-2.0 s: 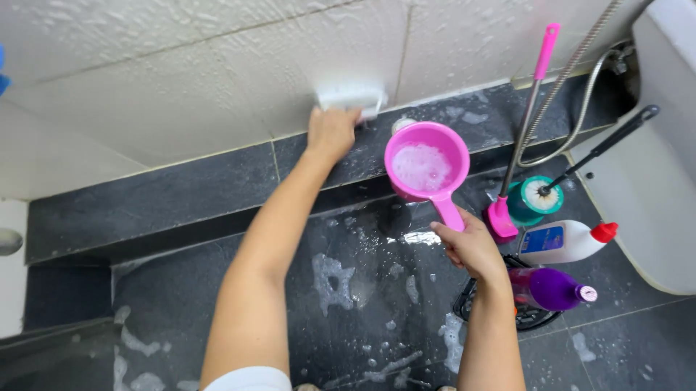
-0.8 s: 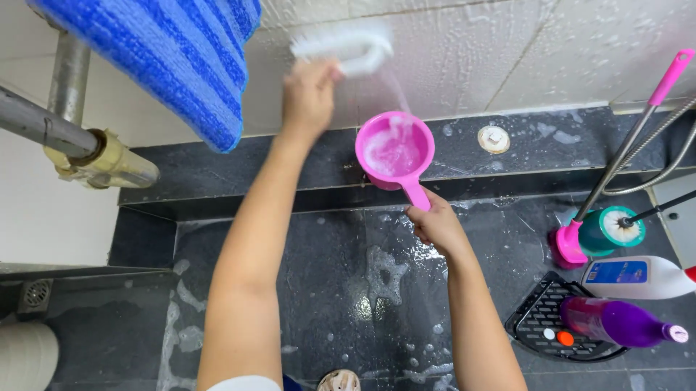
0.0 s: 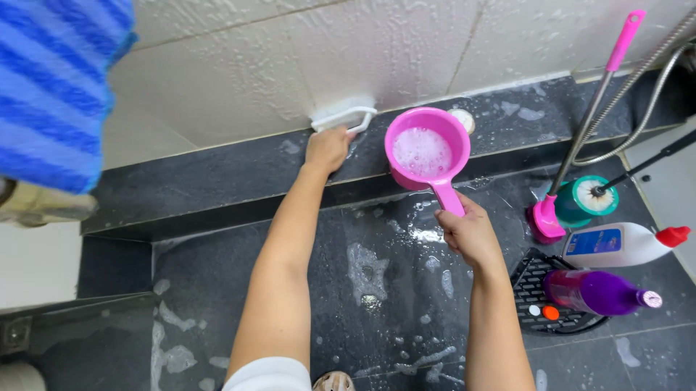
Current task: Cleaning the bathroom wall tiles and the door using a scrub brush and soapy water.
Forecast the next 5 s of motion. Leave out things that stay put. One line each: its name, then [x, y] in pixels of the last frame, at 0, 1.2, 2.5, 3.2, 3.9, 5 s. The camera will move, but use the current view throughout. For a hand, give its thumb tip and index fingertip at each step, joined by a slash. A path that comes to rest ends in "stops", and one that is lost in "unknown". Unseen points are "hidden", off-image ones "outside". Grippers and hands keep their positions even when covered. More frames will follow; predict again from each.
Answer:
white scrub brush: [343, 118] [492, 94] outside [450, 12] outside outside
pink plastic water dipper: [427, 149] [568, 50] [556, 55] [556, 64] [527, 31] [527, 31]
long-handled pink floor brush: [584, 130] [584, 130] [584, 130] [584, 130] [584, 130] outside
left hand: [354, 131]/[347, 136] [511, 119]/[502, 119] [506, 1]/outside [452, 33]/[452, 29] outside outside
right hand: [437, 215]/[438, 190] [516, 197]/[526, 157] [517, 169]/[527, 144] [524, 161]/[524, 141] [524, 104]/[520, 110] [634, 176]/[646, 181]

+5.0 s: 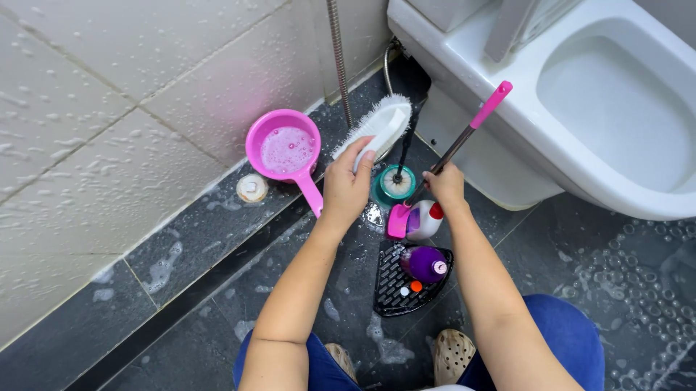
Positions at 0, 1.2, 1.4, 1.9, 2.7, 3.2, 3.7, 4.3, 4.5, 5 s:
white scrub brush: [376, 130] [254, 27] [268, 61] [251, 105] outside outside [330, 88] [271, 153] [287, 143] [306, 148]
pink plastic water dipper: [284, 147] [277, 160] [294, 162] [351, 144] [360, 82] [381, 87] [419, 50] [351, 117] [329, 166] [324, 196]
long-handled pink floor brush: [448, 157] [392, 147] stops
left hand: [369, 151]/[369, 135] [270, 62]/[280, 40] [279, 80]/[289, 58] [270, 114]/[276, 107] outside outside [339, 96]/[340, 90] [264, 157]/[260, 151] [281, 148]/[278, 139] [297, 147]/[297, 140]
right hand: [425, 172]/[434, 171] [297, 210]/[298, 206] [324, 214]/[325, 213] [369, 205]/[371, 204] [368, 156]/[369, 153] [387, 157]/[389, 152] [430, 141]/[429, 134] [389, 198]/[387, 189] [371, 230]/[369, 222] [360, 244]/[363, 240]

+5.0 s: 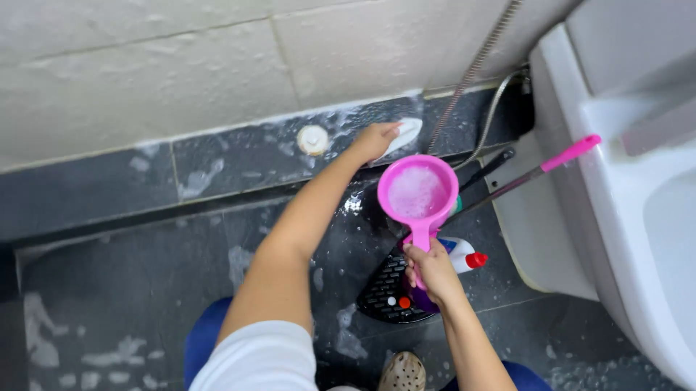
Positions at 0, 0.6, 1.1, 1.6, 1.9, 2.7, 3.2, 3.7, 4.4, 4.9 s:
white scrub brush: [400, 135] [304, 145] [269, 142] [228, 121] [192, 114] [31, 121] outside outside outside outside
pink plastic water dipper: [418, 192] [349, 163] [284, 151] [251, 113] [240, 133] [140, 211] outside outside outside outside
left hand: [394, 129]/[396, 122] [295, 160]/[296, 152] [250, 158]/[248, 149] [217, 147]/[213, 128] [163, 144]/[153, 116] outside unknown
right hand: [405, 251]/[408, 249] [334, 228]/[343, 227] [271, 218]/[282, 213] [238, 185]/[247, 180] [229, 233]/[235, 231] outside unknown

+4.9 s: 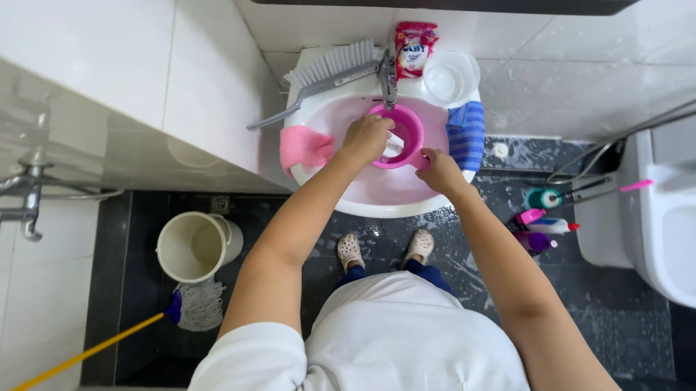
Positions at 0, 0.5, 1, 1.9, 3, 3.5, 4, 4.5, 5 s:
white scrub brush: [390, 142] [371, 121] [390, 146] [326, 153] [326, 153] [326, 153] [326, 153] [326, 153] [348, 193]
pink plastic water dipper: [396, 136] [390, 134] [388, 142] [378, 143] stops
left hand: [387, 135]/[391, 127] [392, 136]/[391, 137] [386, 144]/[387, 143] [360, 134]/[363, 127] [370, 129]/[371, 122] [381, 116]/[383, 116] [379, 118]/[383, 113] [385, 128]/[389, 127] [362, 166]/[369, 144]
right hand: [417, 173]/[421, 152] [418, 168]/[419, 146] [418, 172]/[417, 150] [394, 82]/[388, 71] [371, 127]/[366, 121] [385, 142]/[382, 129] [397, 139]/[391, 129] [410, 109]/[410, 95] [418, 132]/[425, 114]

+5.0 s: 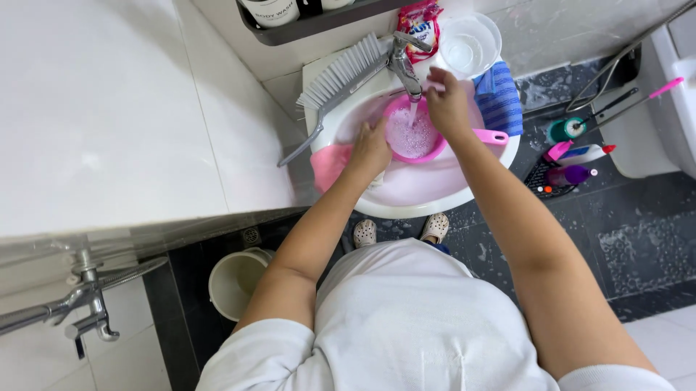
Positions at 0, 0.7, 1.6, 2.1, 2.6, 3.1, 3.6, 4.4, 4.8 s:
white scrub brush: [375, 174] [362, 138] [390, 109] [387, 125] [392, 122] [394, 129] [453, 149] [680, 310] outside
pink plastic water dipper: [414, 129] [415, 124] [417, 127] [411, 127] [411, 127] [403, 136] [485, 172] outside outside
left hand: [386, 139]/[387, 116] [382, 156]/[383, 122] [407, 121]/[410, 123] [386, 124]/[389, 116] [387, 123]/[391, 111] [391, 134]/[402, 127] [473, 162]/[484, 147] outside/[691, 341] outside
right hand: [431, 88]/[432, 70] [449, 132]/[450, 122] [433, 141]/[444, 140] [418, 58]/[418, 36] [428, 119]/[434, 117] [420, 178]/[424, 176] [477, 224]/[477, 219] [665, 379]/[663, 381] outside

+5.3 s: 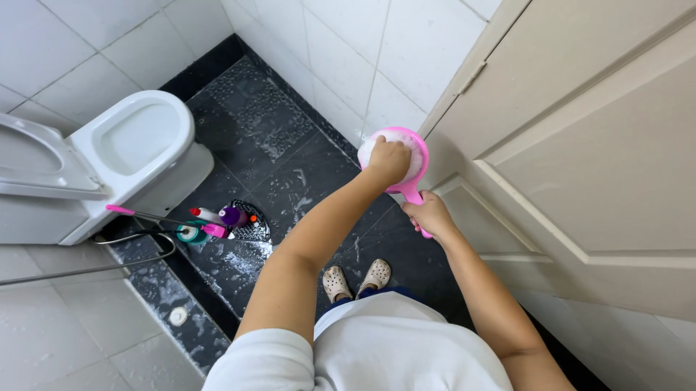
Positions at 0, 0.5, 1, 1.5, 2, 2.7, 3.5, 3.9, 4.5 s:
white scrub brush: [389, 150] [408, 94] outside outside outside [444, 81] outside [407, 18] outside
pink plastic water dipper: [395, 160] [413, 146] [406, 144] [420, 134] [443, 132] [445, 130] [439, 131] [436, 124] [427, 147]
left hand: [402, 159]/[400, 160] [395, 113]/[401, 98] outside outside outside [435, 102]/[445, 92] outside [409, 39]/[410, 30] outside
right hand: [402, 206]/[408, 208] [409, 191]/[414, 193] [406, 188]/[411, 193] [412, 181]/[415, 186] [432, 182]/[435, 188] [430, 177]/[433, 182] [425, 181]/[428, 184] [424, 176]/[426, 177] [416, 196]/[419, 199]

